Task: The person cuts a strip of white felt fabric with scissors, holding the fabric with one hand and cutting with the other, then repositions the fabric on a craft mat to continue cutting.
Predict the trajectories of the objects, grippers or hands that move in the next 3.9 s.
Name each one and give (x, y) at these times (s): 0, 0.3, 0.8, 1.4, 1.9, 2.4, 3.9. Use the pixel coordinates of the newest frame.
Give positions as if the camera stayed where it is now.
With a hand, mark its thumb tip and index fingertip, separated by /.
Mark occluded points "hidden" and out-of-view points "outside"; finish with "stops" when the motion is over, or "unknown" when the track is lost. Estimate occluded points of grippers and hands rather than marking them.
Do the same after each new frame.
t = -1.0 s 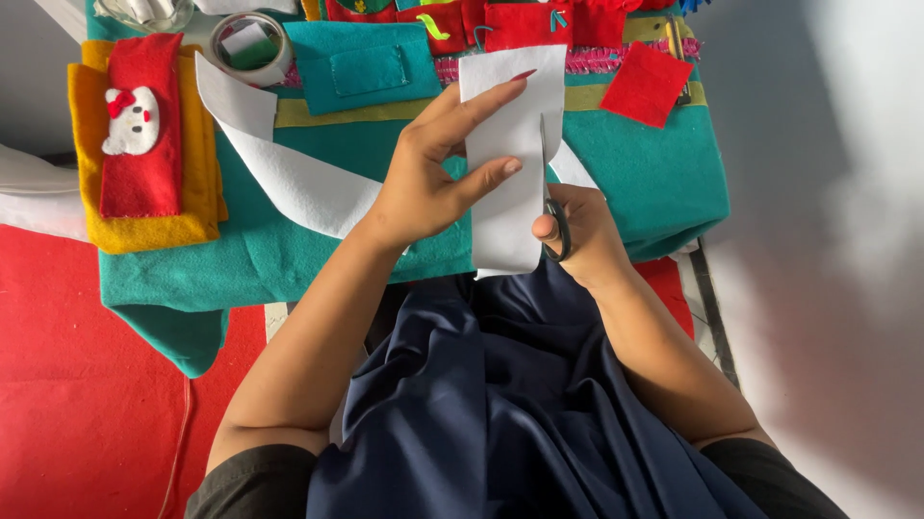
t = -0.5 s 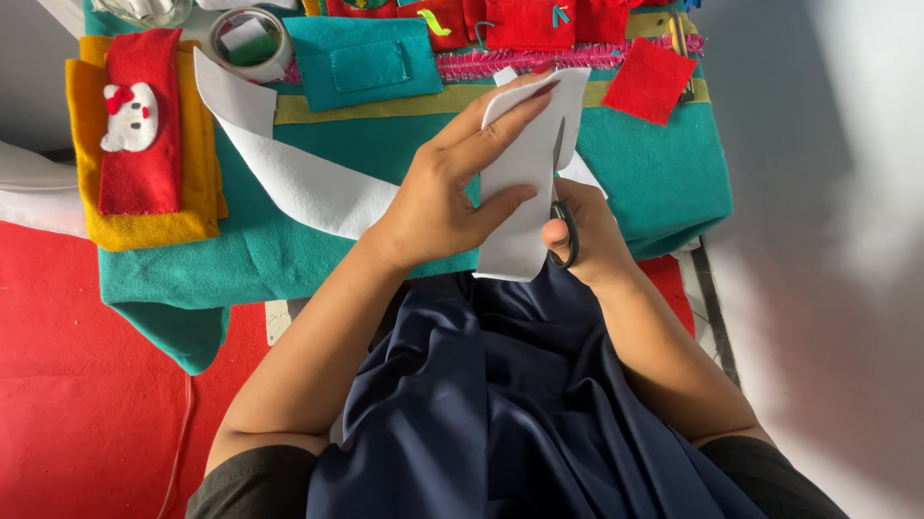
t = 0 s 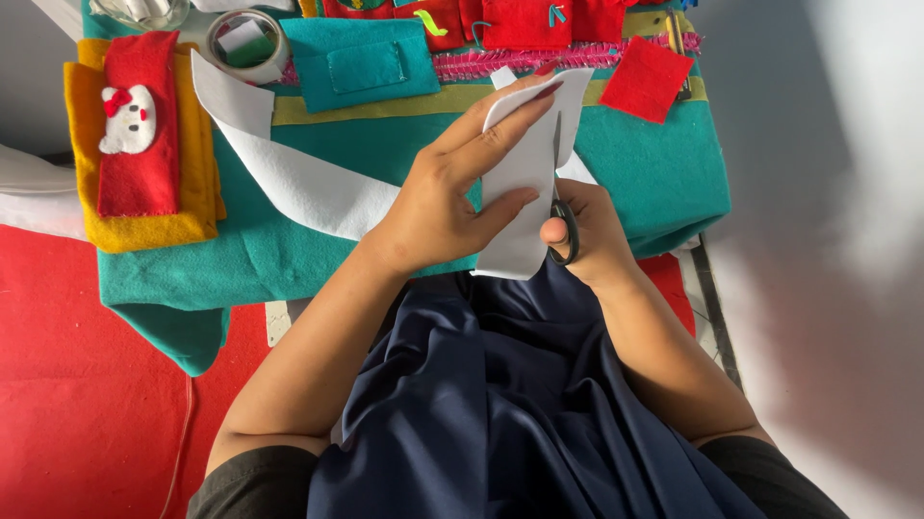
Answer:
black-handled scissors: (559, 199) (559, 197) (562, 199) (565, 190) (564, 185) (566, 181) (661, 165)
white felt strip: (520, 173) (520, 167) (525, 176) (527, 178) (524, 175) (526, 180) (345, 176)
left hand: (528, 201)/(552, 102) (535, 192)/(547, 104) (534, 196)/(553, 101) (539, 202)/(556, 108) (539, 201)/(552, 105) (540, 204)/(555, 108) (319, 143)/(313, 67)
right hand: (549, 232)/(527, 218) (546, 230)/(528, 217) (557, 235)/(528, 214) (558, 229)/(531, 207) (548, 220)/(535, 208) (557, 216)/(537, 202) (645, 199)/(678, 186)

